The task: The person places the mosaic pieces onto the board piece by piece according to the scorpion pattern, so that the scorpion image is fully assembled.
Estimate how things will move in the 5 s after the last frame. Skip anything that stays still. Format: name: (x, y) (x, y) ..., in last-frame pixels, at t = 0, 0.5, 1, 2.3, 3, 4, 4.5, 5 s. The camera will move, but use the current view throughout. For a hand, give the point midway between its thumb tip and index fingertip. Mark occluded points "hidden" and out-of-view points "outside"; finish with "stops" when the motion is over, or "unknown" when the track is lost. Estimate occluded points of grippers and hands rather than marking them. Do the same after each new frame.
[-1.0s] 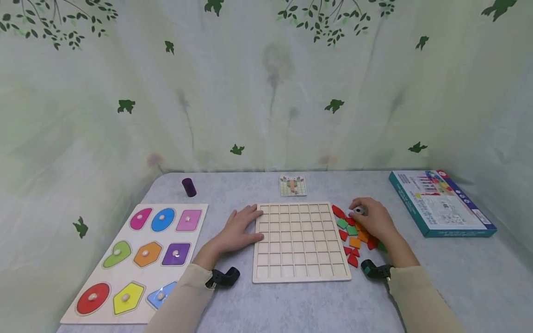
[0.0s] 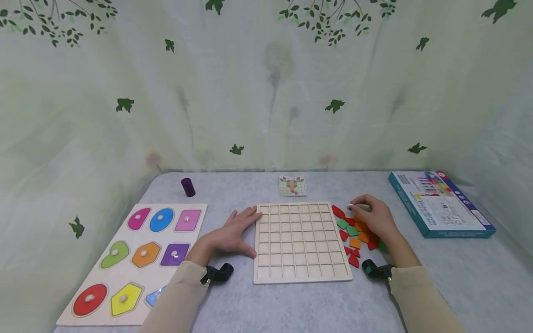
white eye mosaic tile: (351, 208) (346, 206) (327, 203) (288, 206) stops
right hand: (344, 204) (337, 201) (317, 199) (280, 205) (277, 206) (278, 208) (291, 205) (312, 201)

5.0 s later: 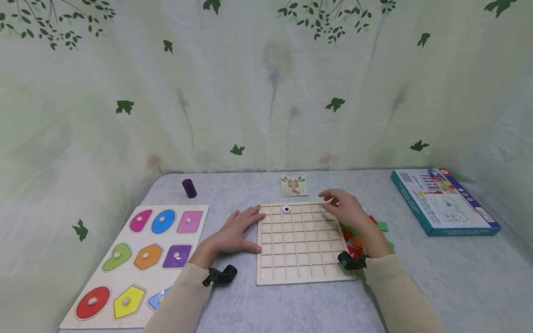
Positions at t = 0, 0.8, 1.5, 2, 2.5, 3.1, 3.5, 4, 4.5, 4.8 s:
white eye mosaic tile: (361, 210) (361, 210) (360, 209) (359, 208) (349, 199) (319, 202) (307, 206) stops
right hand: (314, 200) (349, 202) (350, 208) (348, 206) (338, 196) (311, 199) (301, 204) stops

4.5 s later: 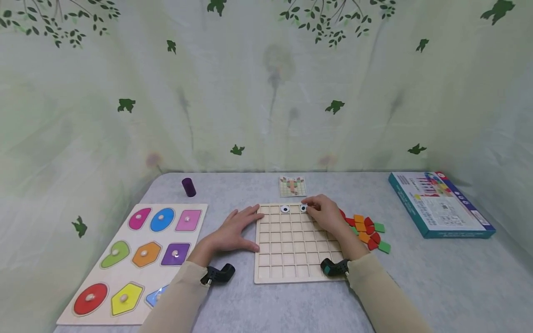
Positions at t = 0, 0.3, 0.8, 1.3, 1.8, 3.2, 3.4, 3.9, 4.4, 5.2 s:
red quarter-circle mosaic tile: hidden hidden hidden hidden hidden (336, 208) (335, 207) (336, 206) (330, 202) (317, 205)
right hand: (296, 205) (296, 207) (296, 209) (297, 208) (298, 205) (326, 207) (326, 208) (326, 204) (321, 200) (309, 201)

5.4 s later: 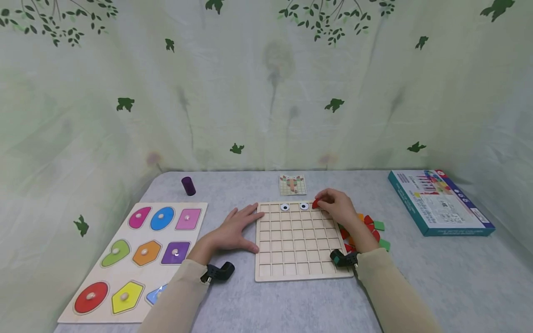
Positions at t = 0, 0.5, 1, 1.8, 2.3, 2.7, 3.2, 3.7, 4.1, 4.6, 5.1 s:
red quarter-circle mosaic tile: hidden hidden hidden hidden hidden (341, 214) (340, 213) (338, 212) (337, 211) (336, 209) (329, 204)
right hand: (309, 200) (306, 203) (306, 204) (306, 205) (314, 200) (326, 202) (331, 212) (329, 213) (328, 211) (328, 207) (321, 201)

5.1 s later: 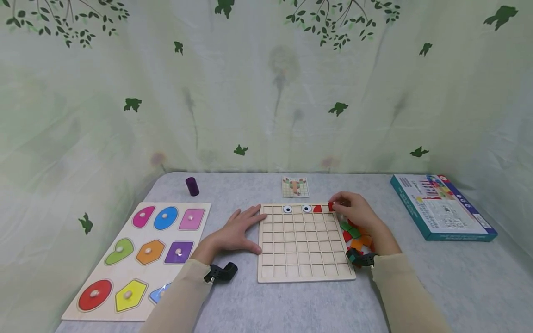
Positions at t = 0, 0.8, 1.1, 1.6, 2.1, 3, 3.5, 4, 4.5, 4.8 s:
red quarter-circle mosaic tile: (331, 206) (308, 205) (296, 206) (281, 205) (277, 208) stops
right hand: (323, 204) (298, 203) (287, 204) (272, 201) (267, 205) (267, 207) (268, 207) (270, 204) (288, 205) (306, 203)

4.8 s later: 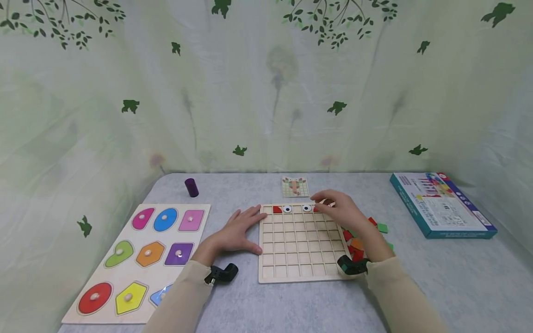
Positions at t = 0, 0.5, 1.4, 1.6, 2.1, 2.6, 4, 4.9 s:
red mosaic tile: (353, 222) (353, 222) (353, 220) (353, 220) (353, 218) (351, 213) (322, 213) (294, 214)
right hand: (306, 203) (330, 204) (342, 223) (342, 223) (342, 220) (338, 214) (311, 213) (284, 212)

